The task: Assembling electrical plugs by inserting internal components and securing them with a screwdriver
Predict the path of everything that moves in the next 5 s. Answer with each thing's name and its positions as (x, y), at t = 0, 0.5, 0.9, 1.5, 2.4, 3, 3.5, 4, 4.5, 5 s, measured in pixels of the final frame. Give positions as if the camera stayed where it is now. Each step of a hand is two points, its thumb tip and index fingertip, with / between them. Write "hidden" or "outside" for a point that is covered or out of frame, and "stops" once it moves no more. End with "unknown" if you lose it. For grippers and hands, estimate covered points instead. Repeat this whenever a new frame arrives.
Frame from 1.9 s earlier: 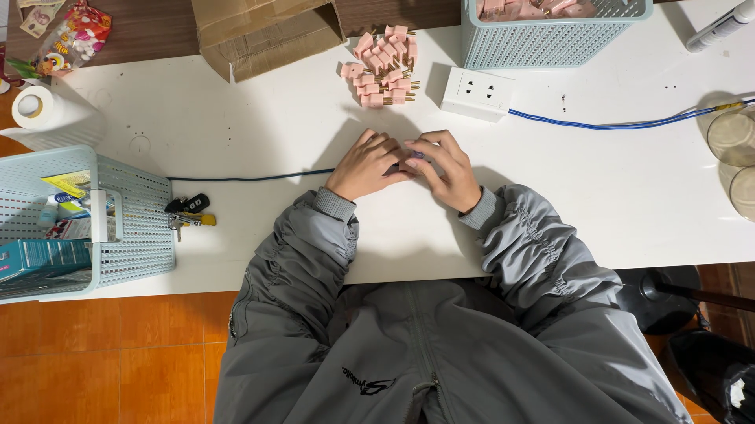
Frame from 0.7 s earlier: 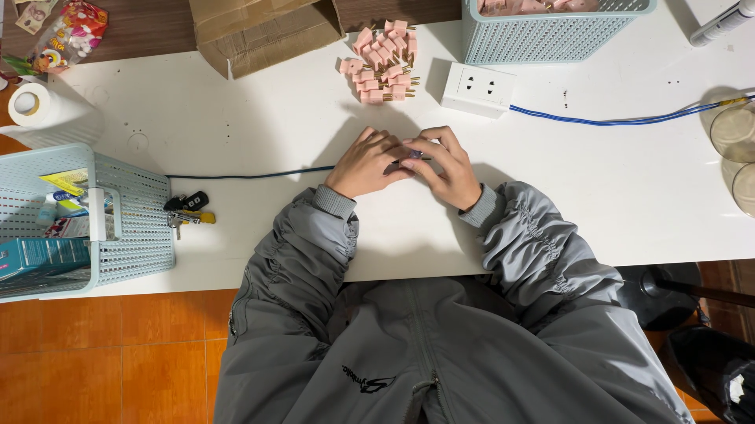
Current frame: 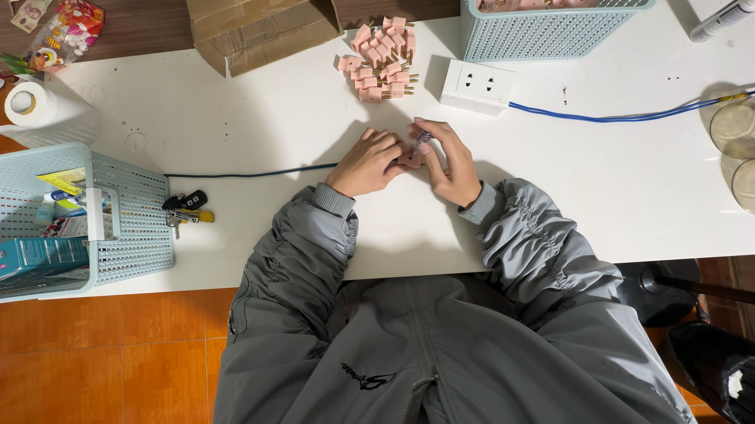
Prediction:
small screwdriver with clear purple handle: (421, 140) (441, 130) (460, 121) (460, 143) (443, 171) (427, 160) (435, 152) (427, 159) (449, 142) (452, 135)
pink plug base with brass pins: (413, 163) (416, 157) (413, 146) (414, 150) (375, 122) (371, 125) (401, 153) (404, 163) stops
pink plug cover: (409, 158) (412, 155) (408, 144) (409, 149) (371, 122) (365, 125) (399, 150) (402, 159) (421, 136) (427, 129)
dark blue cable: (254, 174) (254, 175) (254, 178) (257, 164) (238, 163) (226, 171) (236, 162) (238, 160) (242, 160) (244, 158)
small metal screw: hidden hidden (411, 157) (411, 157) (411, 157) (397, 143) (386, 131) hidden hidden hidden
left hand: (407, 169)/(406, 155) (411, 164)/(406, 153) (405, 146)/(406, 143) (399, 140)/(407, 132) (355, 113)/(363, 109) (354, 111)/(358, 110) (392, 141)/(396, 130) (402, 168)/(401, 149) (404, 170)/(403, 138) (408, 166)/(404, 154)
right hand: (424, 145)/(417, 122) (448, 132)/(446, 106) (449, 124)/(450, 97) (436, 133)/(433, 129) (418, 169)/(410, 163) (405, 154)/(396, 147) (400, 164)/(402, 132) (404, 174)/(409, 155) (421, 150)/(421, 128) (431, 139)/(433, 119)

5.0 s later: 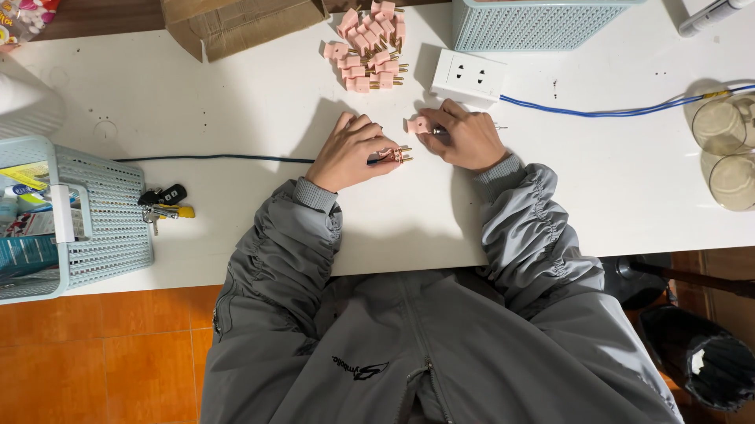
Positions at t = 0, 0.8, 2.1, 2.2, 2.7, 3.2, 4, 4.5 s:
small screwdriver with clear purple handle: (442, 132) (439, 107) (412, 148) stops
right hand: (421, 135)/(423, 114) (434, 111)/(435, 87) (396, 155)/(402, 144) stops

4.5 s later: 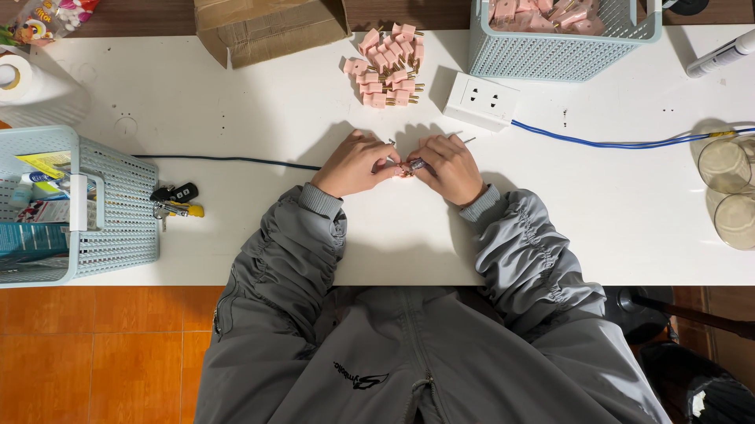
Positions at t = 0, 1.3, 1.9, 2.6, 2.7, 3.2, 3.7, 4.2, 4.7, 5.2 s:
right hand: (408, 167)/(412, 156) (408, 166)/(413, 159) (405, 168)/(413, 156) (409, 168)/(409, 158) (409, 168)/(411, 158) (411, 168)/(410, 160) (409, 168)/(409, 160) (407, 174)/(413, 168) stops

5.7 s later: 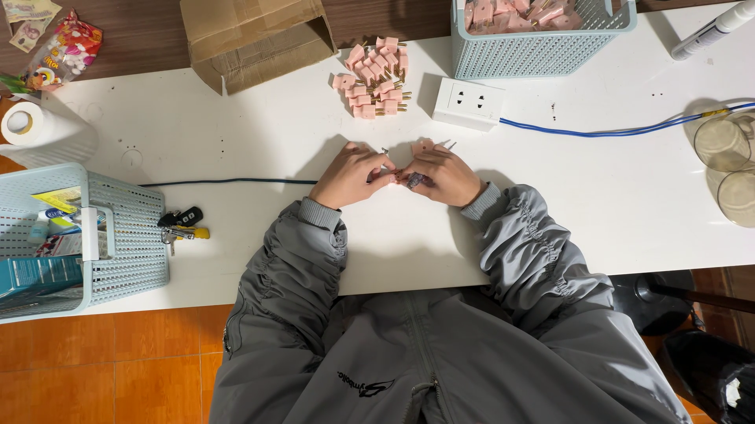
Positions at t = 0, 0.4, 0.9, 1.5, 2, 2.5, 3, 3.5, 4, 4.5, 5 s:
small screwdriver with clear purple handle: (416, 179) (417, 177) (417, 178) (419, 179) (420, 176) (422, 176) (422, 175) (422, 174) (426, 145) (447, 131) (427, 151)
left hand: (392, 176)/(389, 171) (392, 175)/(389, 171) (391, 176)/(390, 171) (392, 176)/(390, 171) (393, 178)/(392, 169) (387, 189)/(377, 180) (382, 185)/(370, 183) (360, 176)/(353, 174) (385, 166)/(381, 146) (409, 182)/(406, 172) (409, 186)/(403, 176)
right hand: (404, 183)/(405, 176) (403, 182)/(404, 174) (402, 183)/(404, 175) (402, 184)/(403, 176) (401, 187)/(404, 167) (404, 188)/(406, 169) (405, 186)/(408, 166) (406, 186)/(408, 167) (429, 146)/(421, 126) (435, 139)/(445, 127) (426, 155)/(428, 129)

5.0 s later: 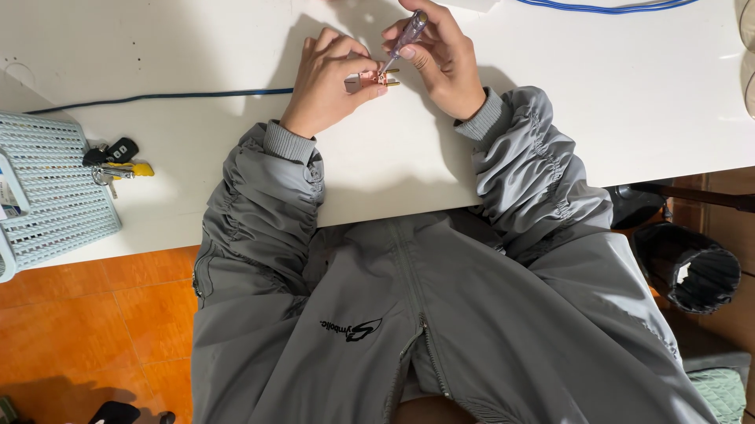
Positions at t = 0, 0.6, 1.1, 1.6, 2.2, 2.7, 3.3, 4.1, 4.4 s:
small screwdriver with clear purple handle: (405, 39) (404, 45) (385, 55) (385, 51) (383, 50) (388, 46) (426, 31) (410, 58) (401, 66)
pink plug cover: hidden hidden hidden hidden hidden hidden (400, 38) (380, 69) (376, 73)
left hand: (386, 91)/(377, 78) (387, 90)/(379, 73) (384, 89)/(378, 71) (379, 85)/(366, 72) (381, 84)/(368, 71) (382, 86)/(368, 74) (347, 35)/(346, 28) (360, 49)/(353, 52) (364, 57)/(354, 48)
right hand: (403, 46)/(405, 4) (408, 49)/(400, 11) (374, 70)/(373, 42) (389, 48)/(371, 17) (377, 59)/(376, 28) (383, 54)/(383, 17) (411, 48)/(413, 12) (384, 85)/(391, 58) (380, 88)/(385, 65)

